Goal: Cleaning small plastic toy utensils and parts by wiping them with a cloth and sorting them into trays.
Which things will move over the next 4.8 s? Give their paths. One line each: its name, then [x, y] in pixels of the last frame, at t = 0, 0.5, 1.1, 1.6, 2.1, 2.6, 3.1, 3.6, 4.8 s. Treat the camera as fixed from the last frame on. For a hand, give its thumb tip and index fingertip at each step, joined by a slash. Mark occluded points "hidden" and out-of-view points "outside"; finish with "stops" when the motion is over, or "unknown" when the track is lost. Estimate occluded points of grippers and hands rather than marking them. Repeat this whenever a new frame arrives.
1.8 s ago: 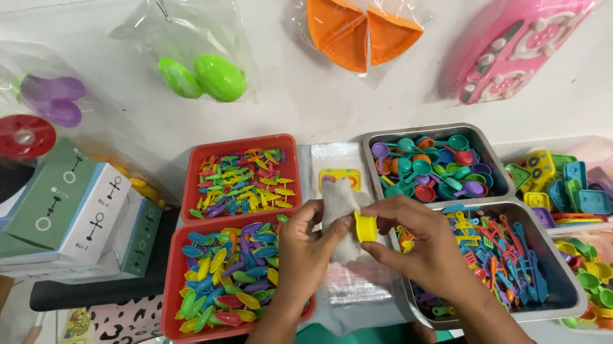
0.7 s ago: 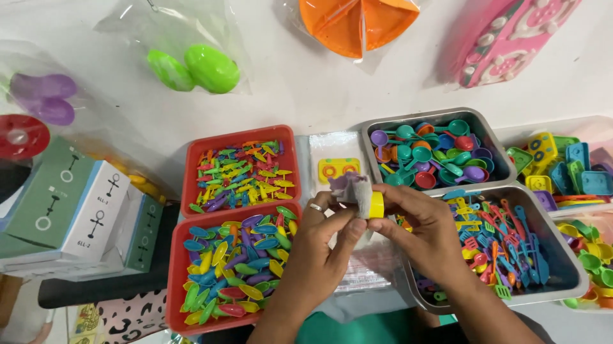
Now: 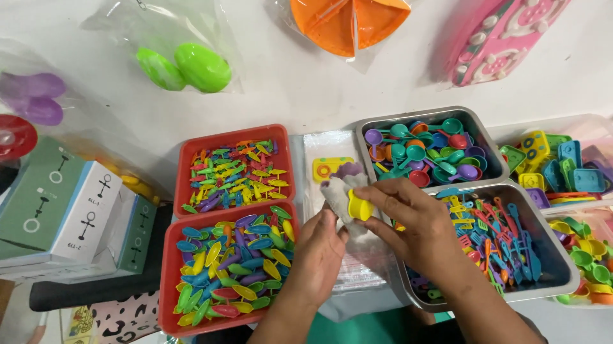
grey and purple cloth: [344, 198] [342, 205] [330, 202] [332, 206] [335, 205] [326, 206] [335, 211] [338, 209] [337, 203]
left hand: [329, 213]/[357, 196] [338, 208]/[351, 216] [348, 217]/[348, 221] [349, 224]/[354, 212] [348, 223]/[354, 216] [349, 225]/[351, 212] [352, 227]/[356, 221] [334, 211]/[341, 226] [335, 219]/[347, 205]
right hand: [365, 224]/[358, 191] [372, 223]/[350, 213] [350, 234]/[357, 196] [351, 242]/[351, 201] [354, 242]/[363, 202] [355, 236]/[360, 193] [359, 237]/[362, 201] [371, 234]/[384, 202] [357, 236]/[358, 197]

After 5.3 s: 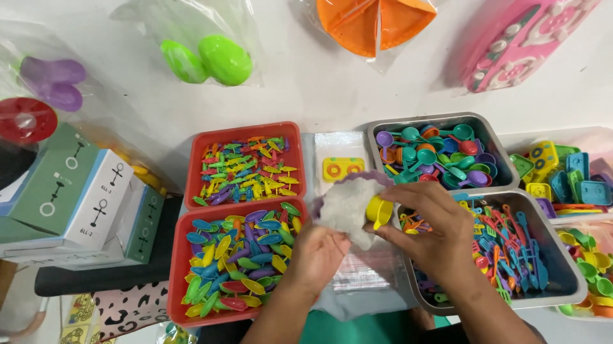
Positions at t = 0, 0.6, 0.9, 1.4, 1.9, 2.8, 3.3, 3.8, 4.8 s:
grey and purple cloth: [347, 205] [357, 212] [351, 207] [359, 217] [362, 215] [359, 211] [345, 199] [351, 207] [347, 206]
small yellow toy pot: [379, 211] [392, 203] [395, 198] [371, 233] [374, 232] [379, 229] [378, 211] [381, 219] [366, 218]
left hand: [333, 222]/[343, 190] [333, 217]/[350, 202] [344, 212]/[345, 191] [359, 241]/[363, 212] [363, 227]/[371, 208] [359, 219]/[357, 215] [347, 212]/[348, 199] [355, 219]/[352, 200] [348, 218]/[349, 212]
right hand: [373, 232]/[383, 195] [385, 223]/[395, 188] [384, 219]/[399, 182] [358, 255]/[374, 219] [387, 241]/[363, 194] [360, 249]/[376, 218] [367, 237]/[374, 200] [382, 236]/[380, 207] [368, 236]/[366, 212]

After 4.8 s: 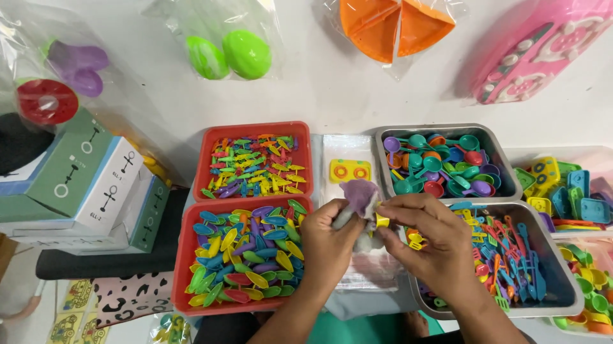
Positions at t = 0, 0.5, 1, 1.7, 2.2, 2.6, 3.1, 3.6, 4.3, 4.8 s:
grey and purple cloth: [360, 206] [366, 204] [361, 199] [370, 225] [377, 219] [368, 207] [329, 190] [328, 194] [333, 194] [354, 203]
small yellow toy pot: [381, 219] [390, 219] [388, 220] [396, 223] [389, 222] [383, 222] [382, 212] [354, 211] stops
left hand: [361, 218]/[362, 212] [365, 215]/[372, 213] [365, 211]/[365, 205] [347, 202]/[375, 207] [375, 220]/[387, 211] [366, 220]/[367, 218] [292, 179]/[321, 168] [321, 182]/[319, 178] [319, 186]/[330, 182] [343, 197]/[346, 233]
right hand: [382, 236]/[381, 212] [380, 234]/[389, 206] [380, 235]/[388, 212] [384, 230]/[399, 209] [379, 238]/[382, 211] [378, 241]/[377, 210] [380, 224]/[385, 195] [374, 228]/[382, 197] [446, 168]/[461, 173] [401, 195]/[398, 183]

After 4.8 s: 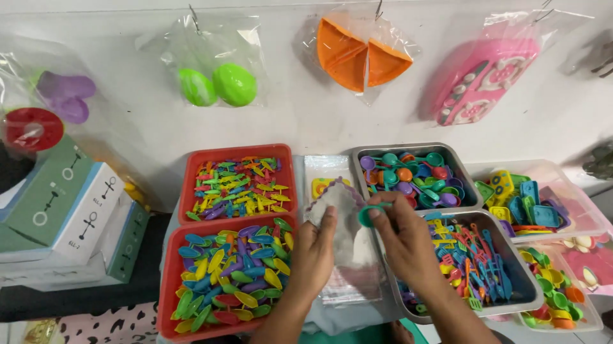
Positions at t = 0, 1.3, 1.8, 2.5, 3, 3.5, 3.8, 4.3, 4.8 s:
grey and purple cloth: [339, 218] [378, 252] [344, 219] [346, 220] [361, 230] [371, 244] [365, 245] [354, 255] [348, 226]
teal toy ladle: [369, 214] hidden [343, 211] [354, 225] [369, 223] hidden hidden hidden [360, 225]
left hand: [329, 213]/[333, 246] [364, 255]/[367, 247] [335, 222]/[347, 227] [344, 232]/[345, 224] [355, 238]/[354, 223] [355, 243]/[360, 230] [344, 246]/[349, 231] [355, 258]/[350, 245] [347, 228]/[341, 220]
right hand: [380, 210]/[377, 199] [393, 264]/[386, 260] [353, 249]/[347, 235] [370, 250]/[361, 238] [383, 240]/[383, 230] [390, 254]/[386, 248] [382, 255]/[379, 249] [377, 252]/[368, 245] [371, 247]/[367, 234]

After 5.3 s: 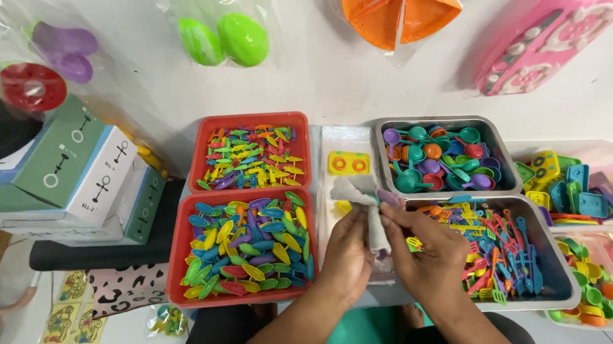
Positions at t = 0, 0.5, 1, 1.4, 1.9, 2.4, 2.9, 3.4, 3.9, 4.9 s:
grey and purple cloth: [370, 208] [351, 199] [299, 174] [313, 179] [331, 185] [366, 194] [383, 222] [378, 217] [371, 210] [399, 236]
teal toy ladle: [374, 200] [349, 189] [371, 203] [349, 185] stops
orange toy utensil set: hidden hidden hidden hidden hidden [432, 203] [410, 240] [406, 232] [408, 225] [420, 242]
left hand: [365, 213]/[375, 210] [342, 205]/[363, 201] [294, 179]/[306, 172] [309, 163]/[311, 162] [345, 171]/[336, 175] [362, 191]/[364, 209] [394, 241]/[385, 235] [394, 239]/[382, 239] [382, 213]/[373, 236] [397, 231]/[389, 236]
right hand: [388, 221]/[389, 207] [376, 235]/[361, 211] [401, 201]/[397, 193] [409, 201]/[410, 182] [440, 230]/[434, 216] [440, 205]/[439, 207] [410, 228]/[405, 204] [403, 236]/[398, 203] [406, 221]/[407, 195] [408, 217]/[404, 206]

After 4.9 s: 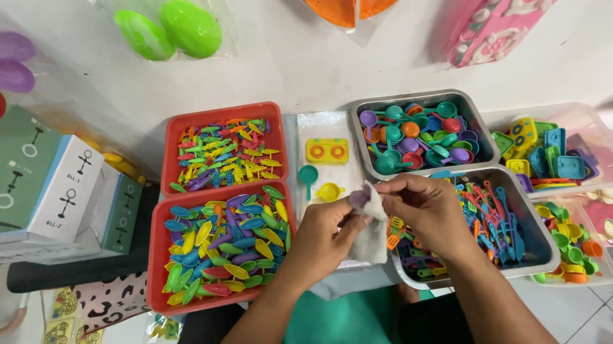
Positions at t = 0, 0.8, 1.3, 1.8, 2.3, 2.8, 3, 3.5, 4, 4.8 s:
grey and purple cloth: [370, 224] [372, 226] [362, 218] [321, 186] [351, 210] [355, 216] [354, 216] [353, 214] [344, 200] [362, 221]
orange toy utensil set: [394, 227] [393, 208] [378, 205] [388, 181] [374, 191] [379, 194] [379, 195] [376, 181] [368, 166] [390, 198]
left hand: [367, 218]/[361, 224] [373, 218]/[361, 228] [361, 202]/[351, 227] [307, 178]/[323, 179] [355, 203]/[359, 207] [359, 206]/[360, 210] [358, 202]/[348, 222] [355, 196]/[354, 199] [337, 189]/[341, 183] [366, 219]/[359, 217]
right hand: [380, 202]/[376, 192] [386, 200]/[379, 193] [383, 213]/[359, 200] [404, 178]/[397, 178] [381, 192]/[379, 188] [380, 195]/[378, 191] [378, 196]/[376, 193] [395, 180]/[391, 176] [370, 195]/[371, 193] [386, 196]/[378, 172]

